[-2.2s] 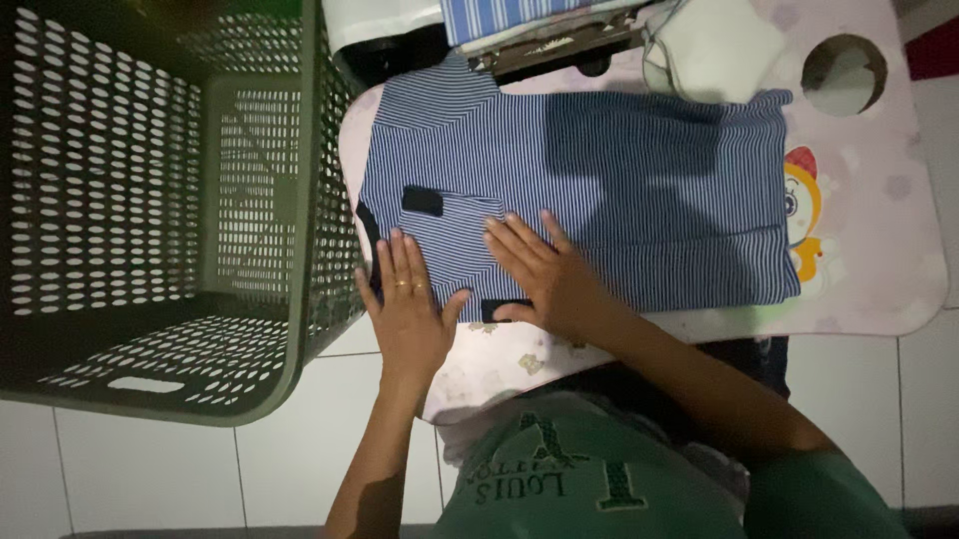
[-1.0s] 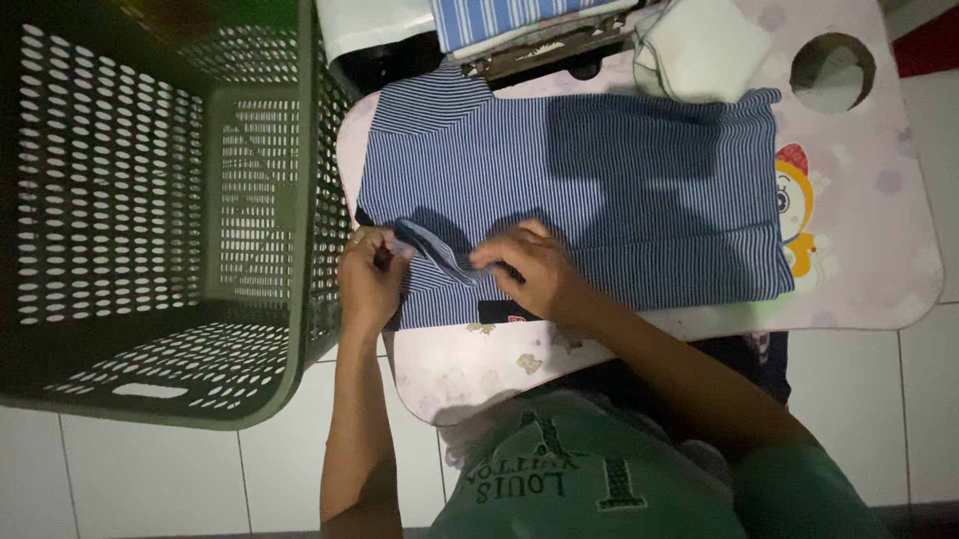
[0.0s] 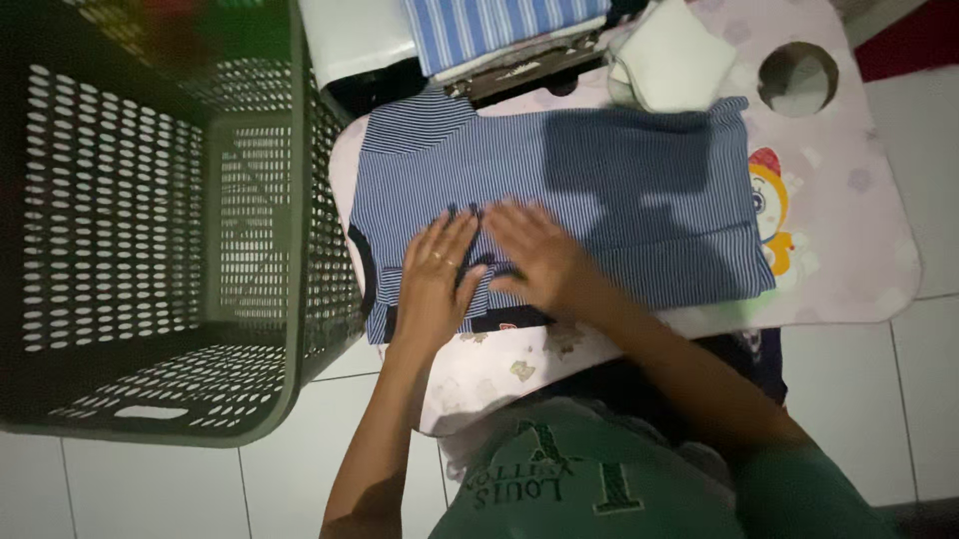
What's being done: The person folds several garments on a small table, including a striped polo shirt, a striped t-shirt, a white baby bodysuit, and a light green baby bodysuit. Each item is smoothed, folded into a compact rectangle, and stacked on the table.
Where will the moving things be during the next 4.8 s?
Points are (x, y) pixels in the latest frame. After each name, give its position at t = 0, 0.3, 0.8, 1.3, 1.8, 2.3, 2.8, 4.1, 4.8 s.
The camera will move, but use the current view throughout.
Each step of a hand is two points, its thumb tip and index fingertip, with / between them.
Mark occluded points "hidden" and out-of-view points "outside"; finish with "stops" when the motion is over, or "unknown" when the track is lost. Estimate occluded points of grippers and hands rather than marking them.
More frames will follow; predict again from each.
navy and white striped t-shirt: (554, 217) (552, 220) (564, 248) (553, 258) (555, 249) (568, 247) (563, 236) stops
left hand: (485, 266)/(469, 216) (503, 269)/(482, 208) (558, 261)/(550, 192) (597, 241)/(598, 171) (612, 148)/(609, 130) (595, 155)/(576, 137) (582, 235)/(569, 159) (447, 191)/(399, 141) (448, 177)/(390, 126)
right hand: (492, 289)/(491, 224) (532, 264)/(540, 190) (592, 252)/(610, 184) (642, 198)/(663, 142) (647, 155)/(654, 136) (724, 151)/(731, 139) (655, 210)/(710, 140) (432, 201)/(431, 146) (505, 169)/(510, 108)

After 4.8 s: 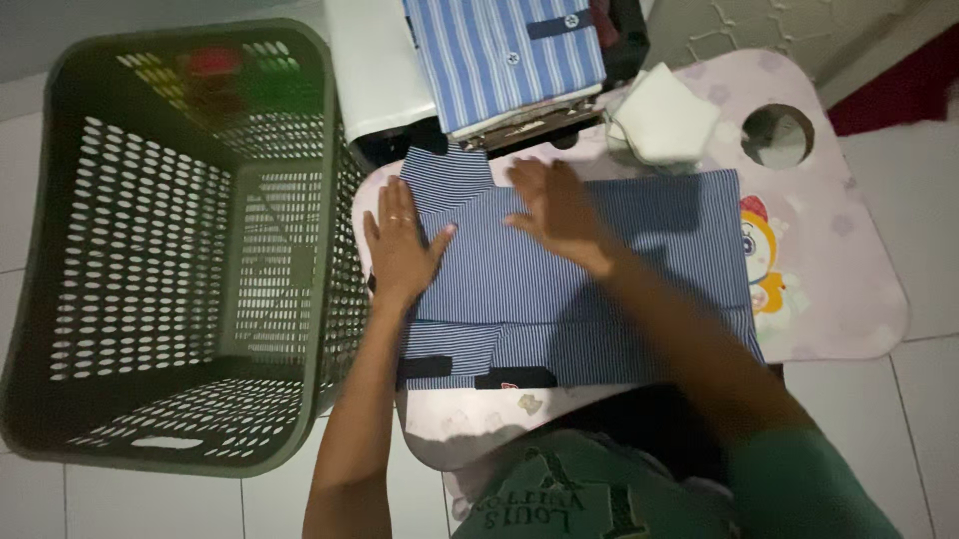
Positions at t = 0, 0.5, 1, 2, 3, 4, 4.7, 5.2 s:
navy and white striped t-shirt: (557, 281) (567, 287) (572, 304) (565, 315) stops
left hand: (451, 229)/(397, 183) (443, 211)/(411, 211) (400, 247)/(381, 215) (517, 313)/(522, 260) (397, 253)/(392, 243) (439, 312)/(427, 285) (404, 352)/(418, 333) (399, 282)/(392, 281)
right hand: (504, 221)/(508, 167) (678, 196)/(676, 196) (708, 244)/(706, 230) (605, 309)/(612, 246) (607, 256)/(616, 224) (489, 356)/(479, 299) (483, 362)/(469, 335) (460, 287)/(455, 250)

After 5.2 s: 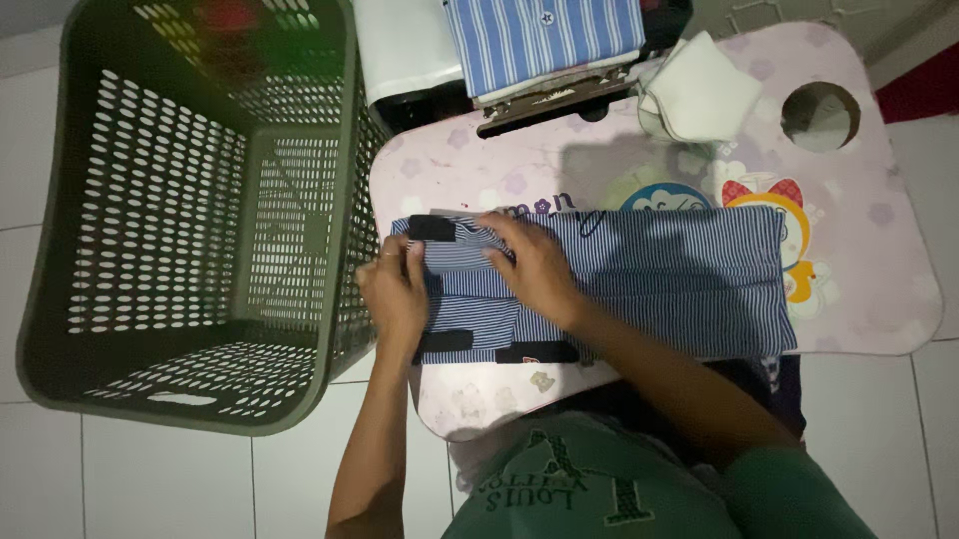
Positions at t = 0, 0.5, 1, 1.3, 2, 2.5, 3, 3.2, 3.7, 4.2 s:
navy and white striped t-shirt: (589, 284) (593, 282) (593, 282) (593, 282) (580, 279) (579, 280) (585, 286) (576, 279) (595, 271) (589, 264)
left hand: (418, 244)/(411, 244) (499, 277)/(445, 218) (581, 292)/(537, 221) (607, 285)/(565, 211) (648, 227)/(631, 196) (660, 208)/(640, 194) (675, 294)/(635, 211) (652, 316)/(601, 238) (655, 315)/(617, 233) (655, 343)/(621, 246)
right hand: (481, 253)/(479, 214) (488, 292)/(493, 220) (575, 293)/(585, 226) (596, 293)/(622, 230) (743, 218)/(762, 213) (756, 213)/(784, 197) (750, 245)/(825, 195) (745, 256)/(788, 242) (767, 258)/(805, 234) (751, 259)/(783, 255)

